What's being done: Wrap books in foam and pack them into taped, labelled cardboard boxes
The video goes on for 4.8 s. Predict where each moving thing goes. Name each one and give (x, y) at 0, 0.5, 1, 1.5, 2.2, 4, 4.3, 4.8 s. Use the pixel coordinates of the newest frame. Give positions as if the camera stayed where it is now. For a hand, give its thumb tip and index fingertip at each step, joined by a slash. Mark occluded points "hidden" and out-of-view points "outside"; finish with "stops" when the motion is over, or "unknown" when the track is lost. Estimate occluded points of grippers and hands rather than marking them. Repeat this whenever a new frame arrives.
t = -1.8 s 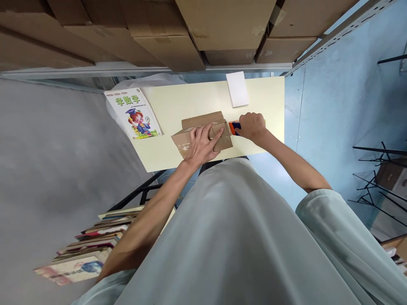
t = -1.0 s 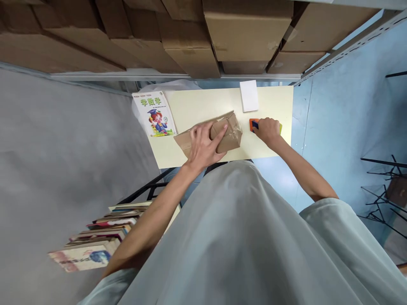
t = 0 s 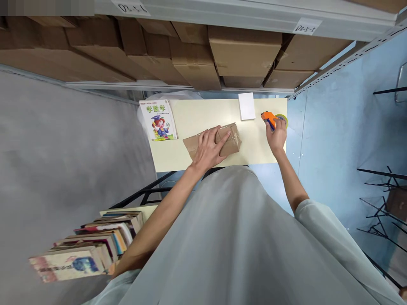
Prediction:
small cardboard box: (213, 142) (215, 142) (221, 141) (214, 128) (219, 139) (222, 139) (221, 141) (210, 122)
left hand: (227, 154)/(230, 131) (233, 149)/(237, 130) (205, 141)/(204, 133) (199, 147)/(192, 130) (196, 144)/(198, 146) (201, 143)/(202, 143) (200, 145)/(201, 143) (186, 129)/(189, 128)
right hand: (266, 124)/(269, 119) (231, 140)/(240, 127) (237, 136)/(238, 134) (235, 137)/(236, 130) (244, 142)/(244, 140) (241, 139)/(241, 140) (239, 141)/(241, 140) (230, 126)/(232, 124)

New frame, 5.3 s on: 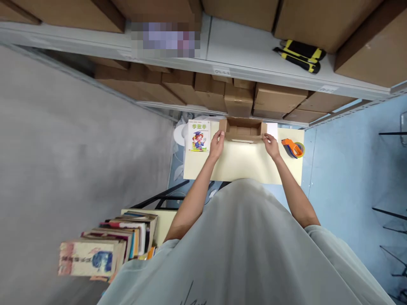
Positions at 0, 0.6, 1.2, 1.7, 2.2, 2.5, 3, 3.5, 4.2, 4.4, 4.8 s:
children's book with cartoon cover: (198, 136) (198, 136) (195, 137) (197, 141) (199, 147) (201, 152) (213, 162) (234, 161) stops
white foam sheet: (191, 121) (177, 138) (175, 132) (180, 130) (181, 134) (180, 140) (183, 159) (198, 157) (195, 158) (193, 164) (192, 167)
left hand: (223, 131)/(223, 132) (189, 150)/(187, 148) (192, 148)/(189, 141) (192, 141)/(191, 134) (190, 149)/(193, 146) (195, 151)/(195, 150) (208, 173)/(211, 174) (204, 174)/(206, 174) (198, 182)/(203, 173) (207, 187)/(209, 179) (206, 185)/(208, 184)
right hand: (261, 134)/(261, 135) (218, 153)/(219, 153) (201, 145)/(207, 145) unknown

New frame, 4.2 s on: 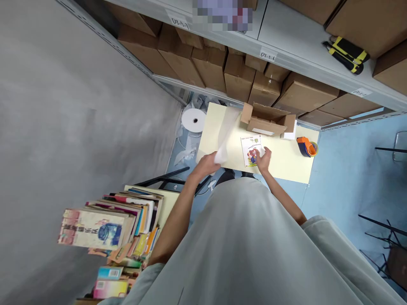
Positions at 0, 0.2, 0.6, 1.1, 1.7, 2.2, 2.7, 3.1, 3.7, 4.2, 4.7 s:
children's book with cartoon cover: (252, 151) (252, 149) (252, 149) (252, 149) (252, 149) (252, 149) (252, 149) (251, 144) (249, 139) (256, 155) (268, 157)
white foam sheet: (225, 138) (228, 143) (241, 145) (238, 163) (252, 153) (258, 160) (250, 155) (263, 161) (266, 160) (265, 155) (241, 150)
left hand: (217, 165)/(221, 157) (226, 171)/(227, 164) (224, 169)/(225, 168) (214, 157)/(211, 157) (216, 132)/(213, 131) (218, 150)/(207, 147) (205, 145)/(201, 134) (249, 144)/(243, 135) (243, 140)/(239, 137) (257, 142)/(249, 143) (273, 146)/(265, 147)
right hand: (254, 150)/(260, 149) (227, 142)/(230, 144) (242, 148)/(244, 147) (265, 165)/(266, 161) (299, 161)/(289, 157) (317, 170)/(318, 172) (298, 174)/(300, 172) (293, 171)/(294, 173) (292, 166)/(292, 168) (278, 159)/(277, 162) (277, 166)/(278, 169)

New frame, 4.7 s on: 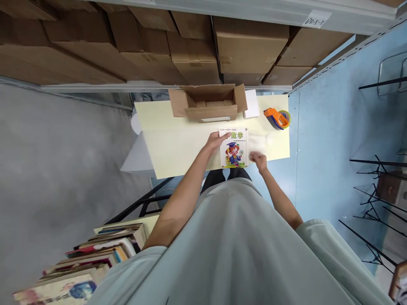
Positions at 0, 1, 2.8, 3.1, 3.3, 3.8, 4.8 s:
children's book with cartoon cover: (233, 148) (240, 143) (224, 150) (226, 150) (228, 151) (234, 146) (222, 147)
left hand: (234, 134)/(229, 135) (232, 140)/(230, 139) (214, 152)/(215, 151) (218, 153)/(216, 153) (218, 153)/(216, 154) (228, 155)/(226, 146) (212, 153)/(211, 145)
right hand: (251, 151)/(254, 154) (257, 145)/(254, 147) (231, 150)/(234, 148) (233, 148)/(239, 148) (234, 149)/(240, 148) (237, 144)/(242, 146) (231, 149)/(235, 145)

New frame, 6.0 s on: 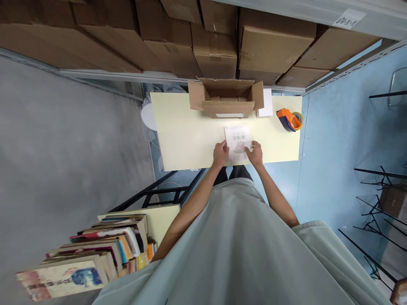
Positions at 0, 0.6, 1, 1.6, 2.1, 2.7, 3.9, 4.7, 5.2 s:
white foam sheet: (213, 142) (205, 146) (199, 140) (199, 140) (199, 140) (195, 144) (197, 144) (197, 148) (188, 134)
yellow and black utility knife: hidden outside outside outside (248, 135) (218, 139) (221, 173) (233, 145) (232, 143)
left hand: (227, 148)/(228, 141) (224, 150)/(227, 144) (221, 139)/(224, 134) (220, 136)/(222, 133) (212, 142)/(214, 137) (213, 132)/(214, 130) (216, 130)/(215, 131) (212, 154)/(210, 154) (191, 127)/(192, 128)
right hand: (244, 147)/(248, 143) (261, 121)/(260, 120) outside outside (246, 139)/(248, 134) (220, 144)/(224, 137) (223, 183)/(227, 171) (236, 150)/(236, 147) (235, 146)/(235, 146)

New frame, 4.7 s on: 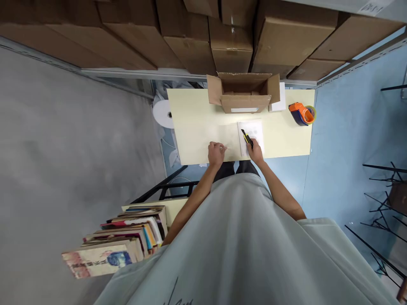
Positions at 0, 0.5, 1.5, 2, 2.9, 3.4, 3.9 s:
white foam sheet: (210, 142) (203, 129) (201, 138) (201, 138) (201, 138) (201, 138) hidden
yellow and black utility knife: (247, 139) (248, 137) (276, 131) (277, 136) stops
left hand: (225, 149)/(223, 148) (206, 121)/(207, 123) (217, 137)/(216, 129) (220, 141)/(219, 134) (217, 145)/(219, 138) (220, 144)/(221, 135) unknown
right hand: (248, 144)/(248, 141) (248, 140)/(247, 140) (276, 135)/(276, 132) (255, 143)/(262, 140) (256, 146)/(259, 140) (254, 147)/(258, 141) (253, 149)/(257, 143)

